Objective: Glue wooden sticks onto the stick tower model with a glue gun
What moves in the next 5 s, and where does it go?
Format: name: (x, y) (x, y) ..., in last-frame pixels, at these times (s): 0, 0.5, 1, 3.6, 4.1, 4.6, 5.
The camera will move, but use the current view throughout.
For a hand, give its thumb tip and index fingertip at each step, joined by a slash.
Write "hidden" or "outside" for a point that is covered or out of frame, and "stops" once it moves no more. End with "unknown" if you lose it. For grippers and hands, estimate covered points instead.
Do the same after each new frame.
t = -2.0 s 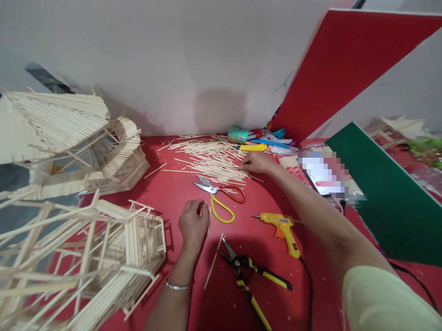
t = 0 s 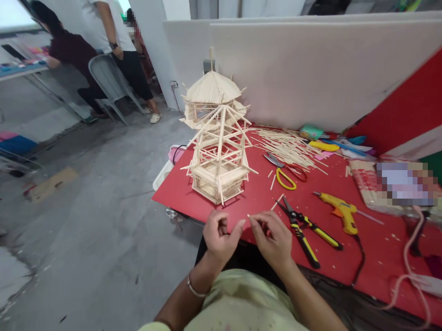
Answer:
short thin wooden stick: (249, 218) (222, 197) (222, 195) (227, 181) stops
left hand: (240, 217)/(232, 216) (219, 202)/(217, 196) (219, 200)/(216, 195) unknown
right hand: (253, 219)/(250, 221) (229, 201)/(226, 198) (224, 195)/(222, 192) (230, 191)/(224, 178) stops

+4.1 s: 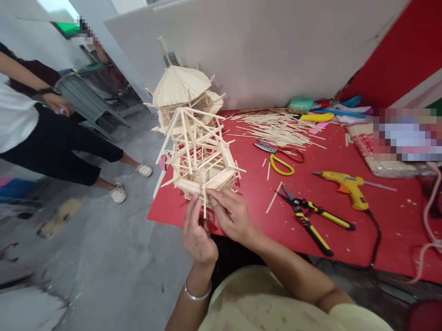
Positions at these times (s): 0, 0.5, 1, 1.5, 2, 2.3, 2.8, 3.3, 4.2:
short thin wooden stick: (209, 191) (209, 191) (209, 191) (210, 190) (210, 188) (211, 186) (224, 190) (218, 203) (213, 205)
right hand: (215, 201)/(205, 190) (215, 201)/(204, 190) (216, 201)/(203, 190) (216, 200)/(204, 190) (215, 196)/(204, 189) (213, 194)/(205, 185) (223, 191)/(224, 193) (227, 215)/(218, 208) (220, 220)/(207, 204)

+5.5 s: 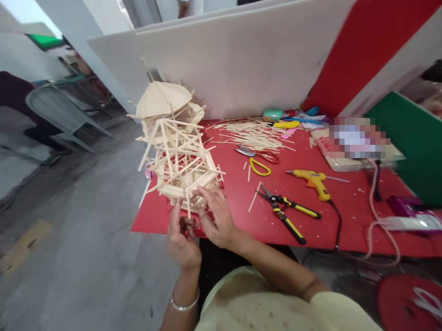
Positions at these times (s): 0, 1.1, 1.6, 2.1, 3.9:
left hand: (171, 235)/(180, 202) (151, 248)/(165, 208) unknown
right hand: (204, 212)/(199, 187) (200, 219)/(206, 226) (208, 224)/(206, 226) (217, 224)/(212, 218) (232, 158)/(221, 148)

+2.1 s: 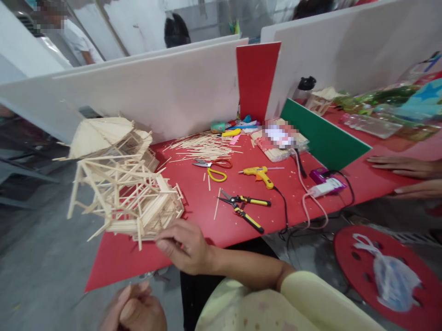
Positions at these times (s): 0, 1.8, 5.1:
left hand: (146, 290)/(141, 284) (95, 308)/(112, 256) (172, 256)/(172, 249)
right hand: (160, 246)/(156, 242) (178, 176)/(166, 169) (169, 239)/(167, 242)

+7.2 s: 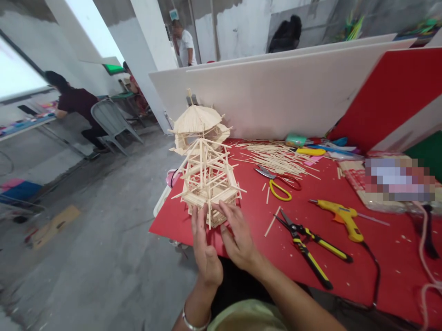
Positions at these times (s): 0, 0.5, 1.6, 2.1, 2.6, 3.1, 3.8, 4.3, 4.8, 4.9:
short thin wooden stick: (220, 202) (219, 201) (218, 206) (218, 205) (216, 211) (214, 212) (214, 213) (214, 214) (220, 208) (220, 208)
right hand: (224, 226)/(221, 201) (221, 225)/(219, 200) (221, 228)/(219, 204) (220, 227)/(217, 205) (218, 216)/(213, 212) (216, 216)/(210, 213) (216, 218)/(210, 212) (216, 218)/(209, 212) (222, 221)/(216, 206) (222, 222)/(216, 208)

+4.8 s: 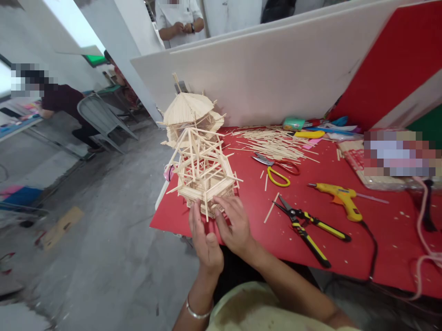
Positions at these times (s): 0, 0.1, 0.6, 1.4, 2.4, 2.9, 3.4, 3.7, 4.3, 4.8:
stick tower model with open roof frame: (203, 172) (203, 172) (203, 172) (203, 172) (203, 172) (203, 172) (203, 172) (203, 175) (220, 175) (226, 173)
short thin wooden stick: (216, 200) (216, 200) (221, 207) (222, 217) (246, 248) (252, 227) (245, 213) (243, 213) (257, 220) (269, 224)
left hand: (210, 235)/(196, 204) (211, 235)/(197, 204) (206, 243)/(199, 211) (224, 230)/(228, 231) unknown
right hand: (218, 212)/(212, 198) (219, 213)/(212, 200) (225, 218)/(217, 207) (226, 218)/(222, 216) (252, 260)/(241, 250) (256, 234)/(248, 227) (247, 220)/(241, 214) (246, 221)/(240, 215) (259, 229)/(253, 222) (270, 232)/(264, 225)

